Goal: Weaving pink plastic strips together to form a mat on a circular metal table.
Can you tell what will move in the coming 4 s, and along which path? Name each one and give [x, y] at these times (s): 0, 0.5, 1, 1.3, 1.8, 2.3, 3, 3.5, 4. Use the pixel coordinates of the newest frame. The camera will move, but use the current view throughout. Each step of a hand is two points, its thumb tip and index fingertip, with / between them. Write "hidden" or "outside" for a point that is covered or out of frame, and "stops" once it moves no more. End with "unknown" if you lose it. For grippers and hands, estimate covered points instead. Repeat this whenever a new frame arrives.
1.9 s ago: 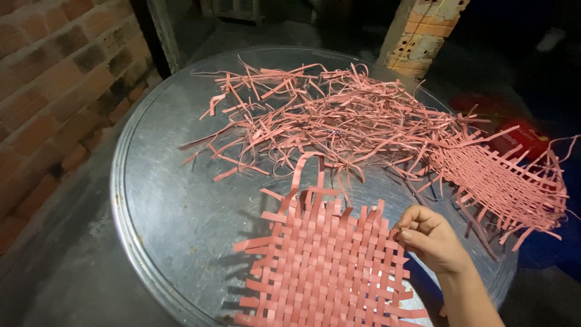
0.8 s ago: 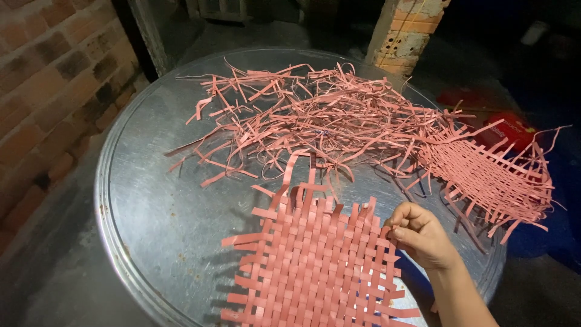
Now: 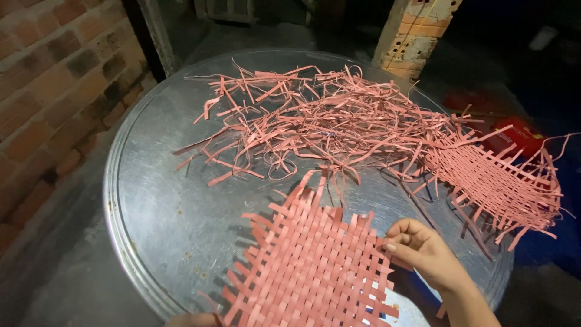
pink woven mat with wide strips: [313, 270] [309, 263] [303, 271] [299, 269] [302, 271] [302, 271] [304, 270] [304, 270] [307, 252]
right hand: [387, 246]/[389, 239] [392, 288]/[398, 285] [376, 294]/[388, 290] [308, 239]/[307, 223] [308, 242]/[301, 214] [317, 245]/[307, 219] [323, 245]/[316, 215] [321, 246]/[317, 214] [401, 227]/[395, 222]

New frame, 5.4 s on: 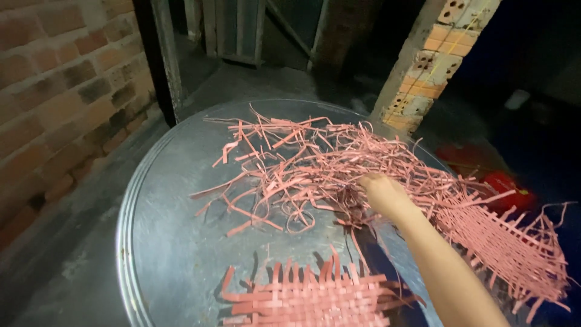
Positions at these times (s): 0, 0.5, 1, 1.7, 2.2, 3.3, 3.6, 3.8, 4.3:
right hand: [369, 189]/[363, 188] [367, 177]/[364, 178] [358, 175]/[361, 175] [348, 184]/[352, 176] [365, 175]/[361, 171] [370, 182]/[347, 174] [353, 174]/[345, 172] [349, 168]/[351, 171] [346, 165]/[356, 164]

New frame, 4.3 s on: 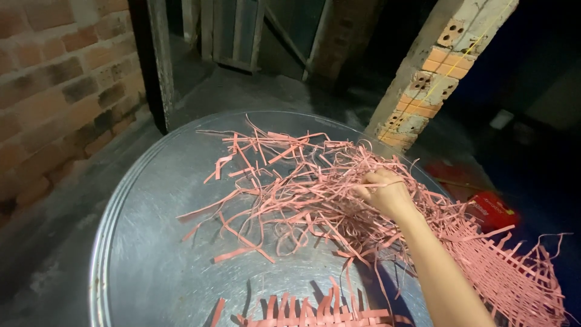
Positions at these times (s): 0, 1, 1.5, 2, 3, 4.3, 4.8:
straight wide pink plastic strip: hidden [419, 154] [380, 146] [321, 202] [308, 262] outside outside
bent thin pink plastic strip: [381, 184] [452, 174] [460, 199] [474, 262] outside hidden hidden
right hand: [353, 188]/[363, 187] [424, 127]/[415, 132] [454, 130]/[437, 132] [406, 167]/[381, 175] outside/[545, 244] unknown

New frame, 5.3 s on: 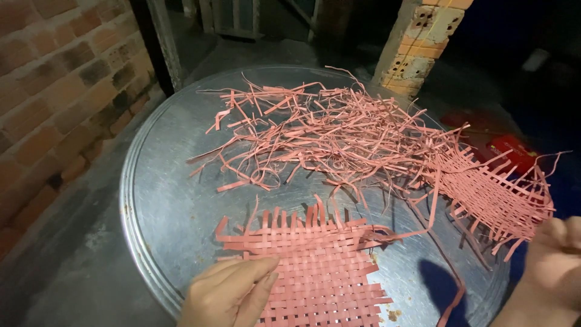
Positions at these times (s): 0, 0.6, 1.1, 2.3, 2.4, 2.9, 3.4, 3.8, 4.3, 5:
pink woven mat with wide strips: [308, 283] [308, 283] [308, 283] [308, 283] [308, 283] [306, 286] [298, 289] [294, 290] [292, 290] [297, 288]
straight wide pink plastic strip: [318, 242] [308, 233] [312, 228] [328, 248] [348, 246] [382, 208] [390, 200] [387, 200] [343, 204] [403, 192]
bent thin pink plastic strip: [431, 221] [429, 237] [491, 135] hidden hidden hidden hidden hidden hidden hidden
left hand: [271, 274]/[275, 266] [252, 274]/[258, 262] [248, 267]/[256, 257] [274, 273]/[279, 254] [296, 291]/[278, 240] [308, 321]/[305, 294] outside/[295, 303] outside/[286, 309] [311, 322]/[304, 270] [313, 312]/[307, 261]

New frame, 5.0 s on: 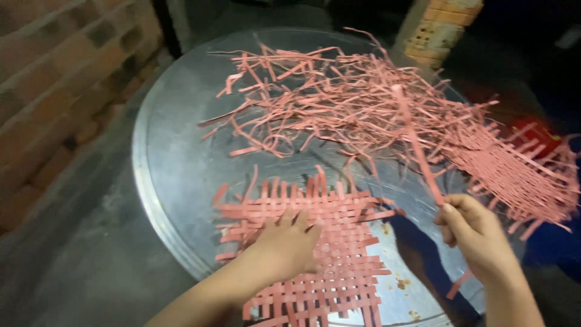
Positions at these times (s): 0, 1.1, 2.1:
straight wide pink plastic strip: [422, 161] [303, 271] [304, 288]
left hand: [322, 271]/[318, 224] [269, 314]/[267, 302] [272, 299]/[269, 311]
right hand: [445, 207]/[439, 209] [353, 307]/[359, 299] [326, 308]/[316, 293]

